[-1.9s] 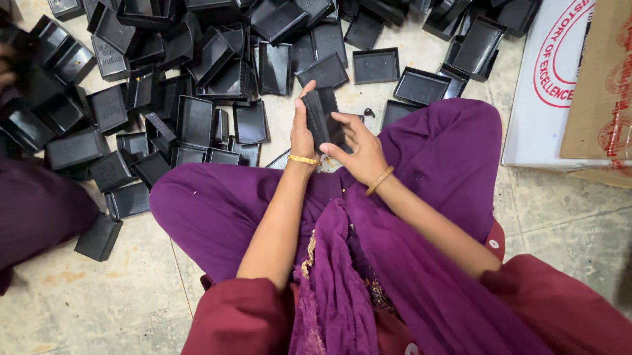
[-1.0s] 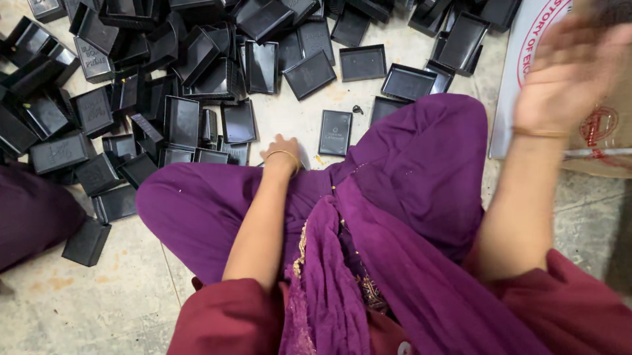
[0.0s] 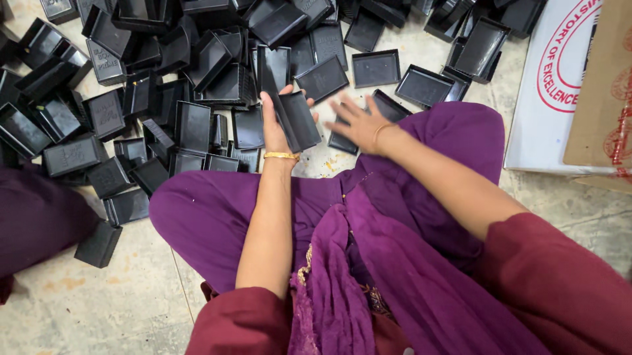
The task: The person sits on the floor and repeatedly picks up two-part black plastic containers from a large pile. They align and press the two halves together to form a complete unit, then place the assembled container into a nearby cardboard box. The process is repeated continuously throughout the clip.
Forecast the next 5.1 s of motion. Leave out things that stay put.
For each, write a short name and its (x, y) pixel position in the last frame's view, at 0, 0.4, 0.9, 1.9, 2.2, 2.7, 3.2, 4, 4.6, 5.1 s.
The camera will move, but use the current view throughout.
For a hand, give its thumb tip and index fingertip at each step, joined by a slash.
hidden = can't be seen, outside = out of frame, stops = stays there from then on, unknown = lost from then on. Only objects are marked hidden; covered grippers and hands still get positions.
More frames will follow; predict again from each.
black plastic container half: (296, 120) (313, 121) (352, 142) stops
black plastic container half: (343, 139) (337, 117) (417, 111) (391, 118) (396, 115) (354, 120) (351, 129) (346, 134) hidden hidden
black plastic container half: (322, 79) (322, 79) (324, 58) (332, 89) (355, 99) (341, 120) (346, 128) (339, 140) hidden hidden
black plastic container half: (390, 106) (390, 106) (390, 106) (390, 106) (390, 106) (390, 106) (390, 106) (390, 106) (390, 106) (388, 80)
black plastic container half: hidden hidden hidden (288, 76) (288, 76) (288, 76) (288, 76) (288, 76) (319, 73) (323, 106)
black plastic container half: hidden hidden hidden (308, 98) (311, 85) stops
left hand: (259, 94)/(290, 85) (287, 95)/(311, 86) (352, 93)/(346, 41) (356, 116)/(349, 78) (364, 121)/(361, 87) (327, 86)/(348, 84) (337, 94)/(356, 89) (317, 92)/(323, 106) (331, 102)/(324, 95) (285, 87)/(315, 80)
right hand: (355, 131)/(326, 117) (336, 110)/(332, 103) (431, 107)/(412, 106) (395, 124)/(398, 103) (398, 120)/(401, 101) (354, 127)/(365, 104) (355, 133)/(356, 113) (348, 156)/(355, 148) (569, 56)/(567, 53) (380, 101)/(399, 96)

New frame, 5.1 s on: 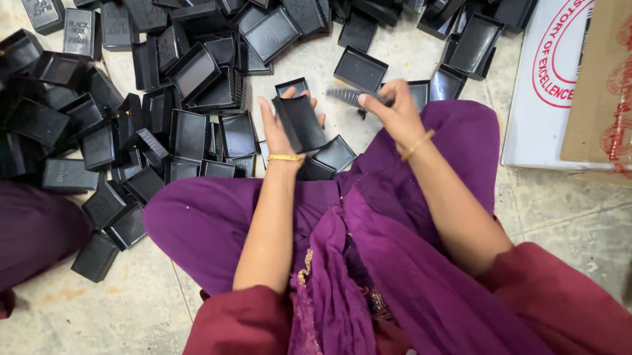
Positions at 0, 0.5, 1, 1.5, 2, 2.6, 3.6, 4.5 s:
black plastic container half: (336, 154) (336, 154) (336, 154) (336, 154) (336, 154) (336, 154) (336, 154) (343, 108)
black plastic container half: (355, 98) (326, 125) (333, 149) (625, 94) hidden hidden hidden hidden
black plastic container half: (299, 122) (316, 129) (315, 153) (578, 90) hidden hidden hidden hidden
black plastic container half: (292, 89) (292, 89) (292, 89) (292, 89) (292, 89) (298, 99) (291, 100) (321, 130)
closed black plastic container: hidden hidden outside outside outside (575, 224) hidden hidden
left hand: (262, 102)/(293, 91) (294, 102)/(317, 92) (275, 100)/(292, 121) (287, 103)/(292, 103) (282, 116)/(287, 114) (311, 122)/(301, 117) (250, 86)/(299, 73) (297, 99)/(320, 99)
right hand: (360, 106)/(380, 98) (323, 148)/(334, 112) (312, 170)/(324, 154) (546, 92)/(578, 84) unknown

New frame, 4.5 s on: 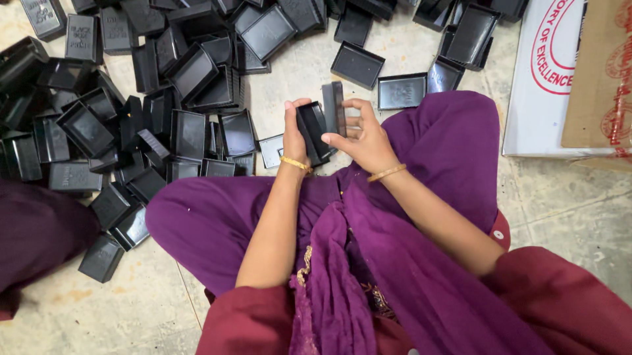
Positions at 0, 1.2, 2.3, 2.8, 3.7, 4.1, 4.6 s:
black plastic container half: (272, 151) (295, 145) (309, 148) (309, 148) hidden hidden hidden
black plastic container half: hidden hidden hidden hidden (316, 99) (312, 111) (318, 117)
black plastic container half: hidden hidden (385, 27) (402, 61) (342, 106) (335, 109) (326, 112)
left hand: (287, 103)/(311, 101) (324, 157)/(317, 146) (312, 120)/(306, 106) outside (314, 97)/(313, 79) (290, 83)/(311, 70) (292, 87)/(313, 72)
right hand: (326, 143)/(343, 111) outside (384, 42)/(389, 1) (392, 78)/(399, 39) (357, 100)/(358, 78) (335, 123)/(344, 86) (325, 119)/(331, 91)

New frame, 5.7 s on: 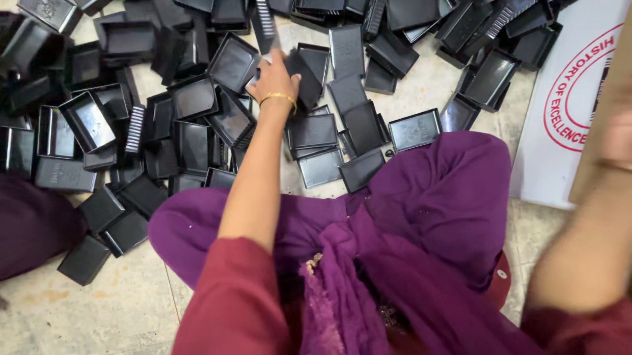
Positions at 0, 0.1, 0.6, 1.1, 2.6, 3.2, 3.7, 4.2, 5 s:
black plastic container half: (302, 79) (308, 86) (306, 121) (291, 118) hidden hidden hidden hidden hidden
black plastic container half: (363, 125) (363, 125) (373, 126) (389, 128) (389, 128) (377, 126) (373, 130) (331, 128) (324, 129)
left hand: (298, 77)/(281, 58) (296, 81)/(291, 66) (279, 98)/(283, 100) (256, 87)/(284, 77) (247, 93)/(249, 73) (194, 193)/(188, 177) (324, 152)/(321, 124) (302, 102)/(313, 95) (298, 104)/(319, 95)
right hand: (628, 78)/(622, 70) (527, 77)/(521, 72) (376, 108)/(397, 81) (345, 112)/(373, 73) unknown

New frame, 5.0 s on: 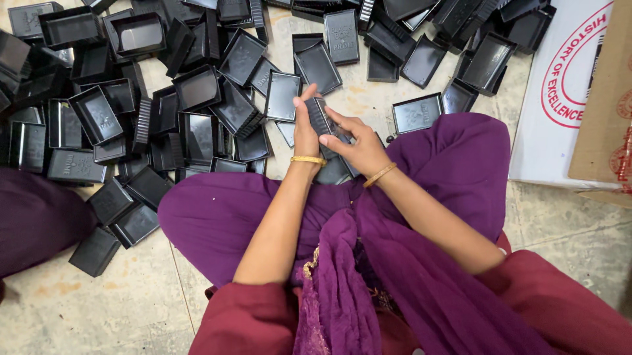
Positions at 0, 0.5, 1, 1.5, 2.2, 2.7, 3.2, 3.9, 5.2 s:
black plastic container half: (324, 120) (340, 121) hidden hidden hidden hidden hidden hidden hidden
black plastic container half: (317, 122) (335, 129) hidden hidden hidden hidden hidden hidden hidden
black plastic container half: (236, 108) (236, 108) (232, 104) (313, 97) (335, 118) (324, 145) hidden hidden hidden
black plastic container half: hidden hidden (359, 153) (351, 101) (344, 116) (329, 138) hidden hidden hidden
black plastic container half: hidden hidden hidden (250, 116) (250, 116) (250, 116) (264, 126) (301, 120) (326, 128)
black plastic container half: (422, 61) (422, 61) (422, 61) (422, 61) (422, 61) (422, 61) (422, 61) (413, 69) (334, 124)
left hand: (298, 98)/(318, 89) (301, 80)/(297, 89) (263, 101)/(254, 97) (299, 100)/(309, 96) (326, 114)/(337, 95) (308, 94)/(300, 115) (300, 122)/(293, 122) (265, 96)/(292, 90) (311, 99)/(334, 93)
right hand: (326, 140)/(327, 111) (367, 135)/(374, 129) (415, 110)/(417, 90) (369, 117)/(375, 93) (341, 127)/(357, 102) (337, 159)/(341, 144) unknown

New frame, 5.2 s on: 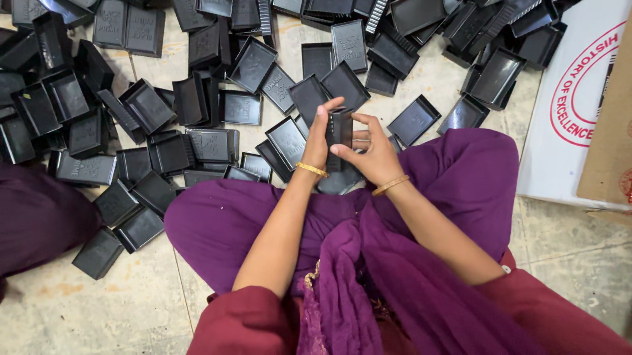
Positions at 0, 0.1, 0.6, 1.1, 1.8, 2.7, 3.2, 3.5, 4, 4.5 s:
black plastic container half: (333, 136) (331, 137) (337, 150) hidden hidden hidden hidden hidden hidden hidden
black plastic container half: (287, 141) (287, 141) (287, 141) (321, 147) (310, 129) (316, 139) (323, 147) hidden hidden hidden
black plastic container half: hidden hidden hidden hidden (377, 113) (325, 137) (326, 140) hidden hidden hidden
black plastic container half: hidden hidden hidden (265, 152) (265, 152) (265, 152) (265, 152) (262, 149) (299, 128) (330, 139)
black plastic container half: hidden hidden hidden hidden hidden (387, 110) (387, 110) (387, 110) (381, 108) (346, 137)
left hand: (319, 107)/(341, 101) (319, 108)/(341, 103) (307, 106)/(317, 121) (312, 139)/(307, 131) (273, 99)/(304, 93) (293, 98)/(323, 106) (285, 101)/(304, 118) (280, 127)/(279, 117) (286, 109)/(288, 96) (314, 97)/(334, 100)
right hand: (337, 151)/(352, 119) (336, 152)/(347, 123) (353, 166)/(365, 155) outside/(631, 14) (382, 100)/(393, 94) (338, 163)/(335, 143) (339, 170)/(354, 160) outside/(630, 53) (383, 133)/(389, 108) (343, 158)/(358, 135)

